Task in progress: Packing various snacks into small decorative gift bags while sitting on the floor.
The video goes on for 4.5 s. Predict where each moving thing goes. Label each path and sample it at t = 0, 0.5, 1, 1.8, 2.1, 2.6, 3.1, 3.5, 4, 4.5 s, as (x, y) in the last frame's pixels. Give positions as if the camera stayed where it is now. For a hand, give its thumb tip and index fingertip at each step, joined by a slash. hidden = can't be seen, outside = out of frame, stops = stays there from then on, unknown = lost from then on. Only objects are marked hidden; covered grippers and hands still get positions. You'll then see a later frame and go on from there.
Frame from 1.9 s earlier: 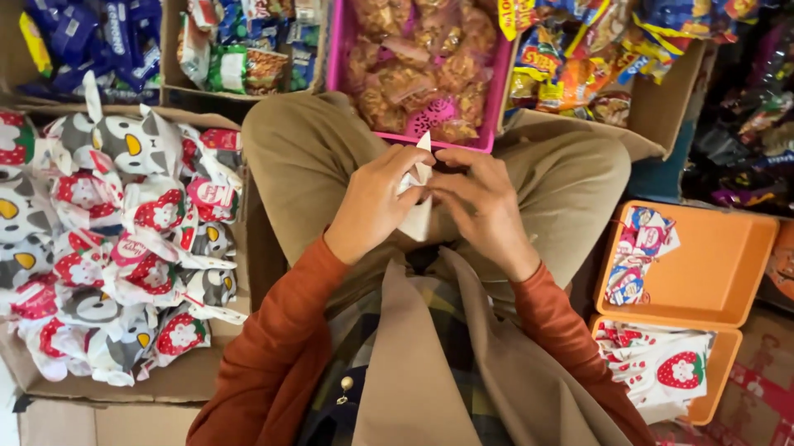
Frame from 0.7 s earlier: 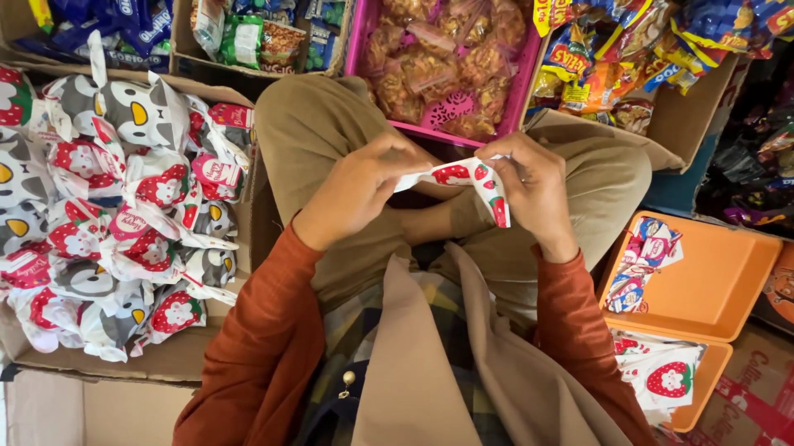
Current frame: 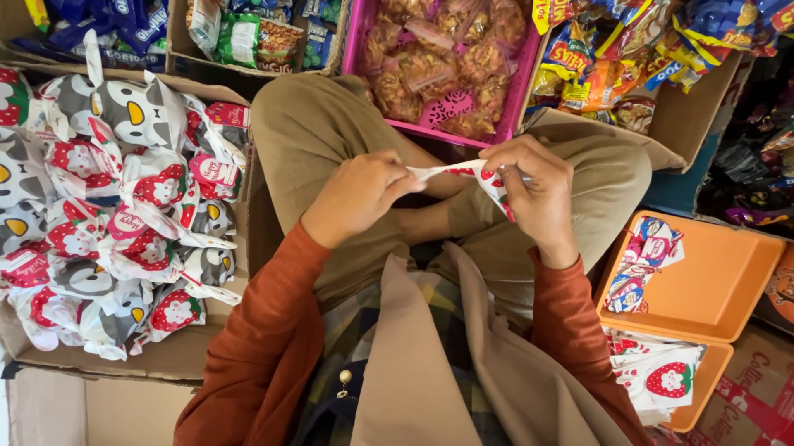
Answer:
white strawberry-print gift bag: (459, 171) (423, 163) (413, 127) (435, 159) (441, 154) (428, 158) (438, 142) (426, 137) (422, 111) (418, 123)
clear packet of brown snacks: (490, 95) (490, 95) (490, 95) (490, 95) (490, 95) (490, 95) (490, 95) (490, 95) (496, 70) (513, 57)
left hand: (415, 181)/(404, 195) (410, 173)/(420, 162) (409, 168)/(406, 147) (380, 139)/(395, 141) (391, 131)/(379, 116) (403, 165)/(407, 146) (423, 163)/(441, 132) (417, 149)/(421, 123) (399, 136)/(408, 97) (394, 149)/(403, 106)
right hand: (494, 159)/(485, 172) (425, 152)/(425, 150) (447, 148)/(436, 131) (481, 144)/(483, 133) (488, 141)/(491, 121) (470, 155)/(472, 142) (443, 146)/(439, 137) (463, 155)/(439, 135) (485, 82)/(472, 63) (539, 58)/(555, 35)

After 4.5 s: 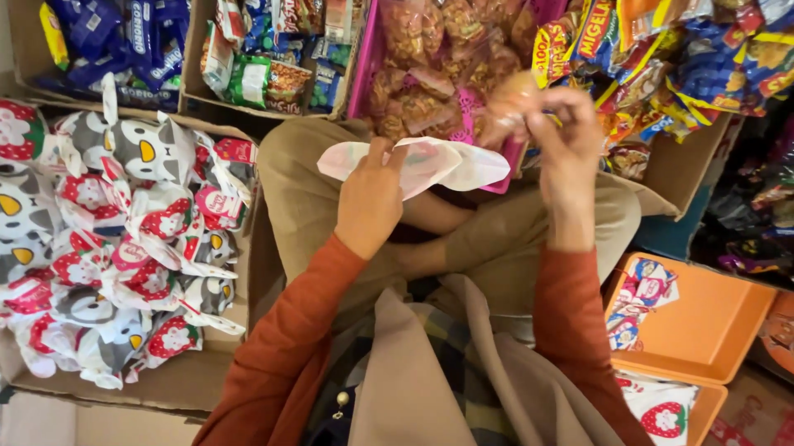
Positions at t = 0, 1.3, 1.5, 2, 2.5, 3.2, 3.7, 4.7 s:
white strawberry-print gift bag: (416, 166) (300, 192) (272, 181) (178, 107) (199, 116) (228, 173) (237, 170) (242, 212)
clear packet of brown snacks: (509, 109) hidden hidden (186, 115) (209, 119) hidden hidden hidden
green snack packet: hidden hidden hidden outside (226, 5) (230, 147) (223, 207) hidden
left hand: (391, 189)/(402, 150) (304, 233)/(304, 171) (277, 220)/(262, 156) (187, 152)/(122, 97) (208, 159)/(161, 106) (245, 197)/(214, 134) (245, 203)/(202, 151) (244, 222)/(238, 191)
right hand: (534, 113)/(549, 94) (301, 209)/(278, 194) (298, 179)/(270, 175) (279, 46)/(264, 4) (248, 29)/outside (259, 159)/(286, 135) (253, 202)/(244, 191) (255, 195)/(256, 186)

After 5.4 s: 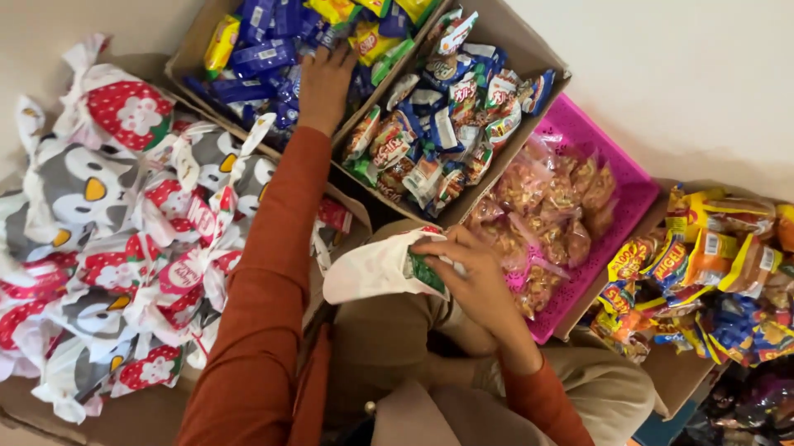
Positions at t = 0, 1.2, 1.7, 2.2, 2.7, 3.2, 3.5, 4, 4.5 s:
white strawberry-print gift bag: (397, 264) (489, 280) (584, 398) outside (612, 442) outside outside outside outside
green snack packet: (426, 269) (486, 275) (606, 416) outside hidden hidden hidden hidden hidden
blue cookie packet: hidden (462, 290) (595, 373) outside outside outside outside hidden hidden
left hand: (337, 75)/(353, 46) (481, 255)/(517, 220) (558, 378)/(583, 348) (644, 440)/(668, 412) outside outside outside outside outside
right hand: (429, 267)/(414, 252) (479, 289)/(482, 253) (590, 387)/(594, 374) outside outside outside outside outside outside

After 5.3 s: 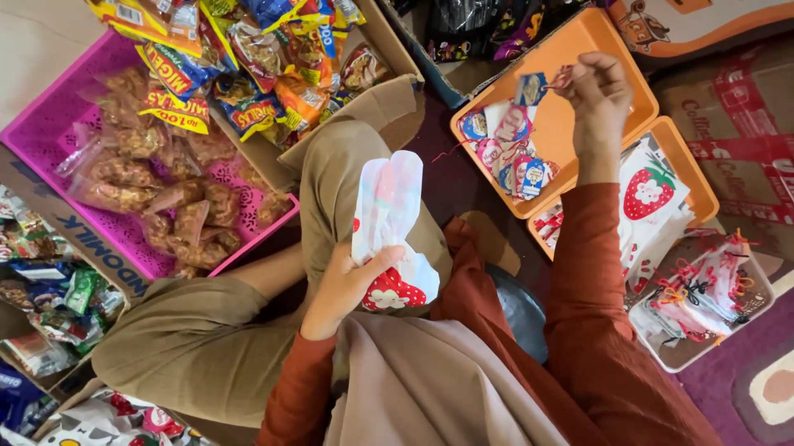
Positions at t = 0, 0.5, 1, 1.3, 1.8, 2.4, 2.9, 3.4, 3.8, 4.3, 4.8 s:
white strawberry-print gift bag: (391, 248) (322, 248) (297, 283) (300, 277) (293, 277) (290, 291) (284, 289) (287, 263) (297, 275) (300, 264) (320, 245)
small printed gift tag with string: (533, 88) (421, 205) hidden hidden hidden hidden hidden hidden hidden hidden hidden
left hand: (393, 255)/(396, 258) (332, 253)/(329, 250) (291, 288)/(292, 304) (293, 281)/(297, 281) (308, 278)/(298, 251) (293, 275)/(293, 254) (302, 283)/(282, 287) (253, 261)/(271, 250) (311, 268)/(303, 242) (290, 260)/(290, 262) (325, 262)/(312, 258)
right hand: (578, 67)/(583, 57) (428, 189)/(426, 185) (328, 242)/(328, 248) (326, 222)/(309, 225) (303, 268)/(310, 261) (302, 287)/(288, 277) (306, 278)/(304, 269) (304, 215)/(295, 177) (291, 284)/(276, 286) (297, 244)/(279, 255) (353, 237)/(346, 240)

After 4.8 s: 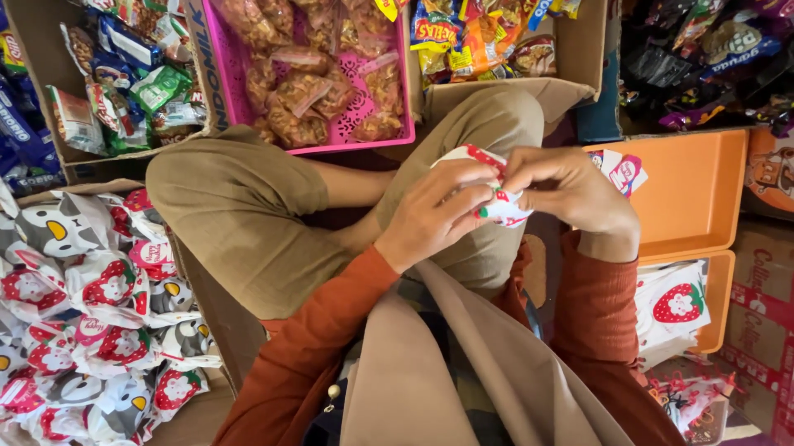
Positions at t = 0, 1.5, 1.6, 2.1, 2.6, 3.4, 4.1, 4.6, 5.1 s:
white strawberry-print gift bag: (486, 188) (163, 245) (100, 278) outside (4, 389) hidden hidden hidden hidden
white strawberry-print gift bag: (674, 304) (674, 304) (674, 304) (674, 304) (674, 304) (674, 304) (674, 304) (735, 317) (539, 133)
left hand: (497, 208)/(488, 196) (208, 254)/(159, 243) (136, 286)/(87, 290) outside (8, 388)/outside (255, 109)/(215, 102) (306, 125)/(273, 91) (394, 126)/(385, 78) (536, 205)/(562, 141)
right hand: (507, 200)/(500, 198) (518, 77)/(535, 74) (524, 69)/(543, 66) (537, 61)/(562, 59) (530, 74)/(545, 65) (590, 78)/(591, 77) (662, 326)/(700, 322) (765, 331)/(771, 332) (558, 164)/(575, 158)

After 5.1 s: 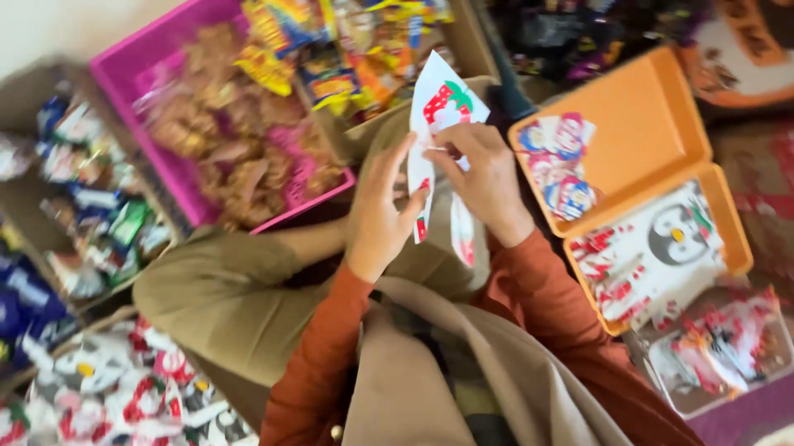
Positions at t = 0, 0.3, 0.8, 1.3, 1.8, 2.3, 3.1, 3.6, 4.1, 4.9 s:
white strawberry-print gift bag: (444, 124) (405, 128) (405, 140) (394, 152) (347, 167) (335, 184) (341, 192) (348, 195) (354, 192) (331, 199)
left hand: (428, 194)/(410, 133) (367, 179)/(317, 130) (345, 186)/(314, 139) (348, 196)/(334, 200) (308, 203)/(287, 222) (285, 230)/(287, 207) (244, 231)/(237, 209) (201, 240)/(196, 232) (272, 225)/(274, 225) (279, 231)/(277, 211)
right hand: (425, 152)/(434, 141) (419, 163)/(416, 152) (397, 165)/(396, 160) (363, 188)/(373, 173) (321, 180)/(306, 186) (305, 198)/(288, 196) (344, 171)/(339, 163) (338, 153)/(335, 145) (330, 160)/(325, 152) (288, 206)/(286, 209)

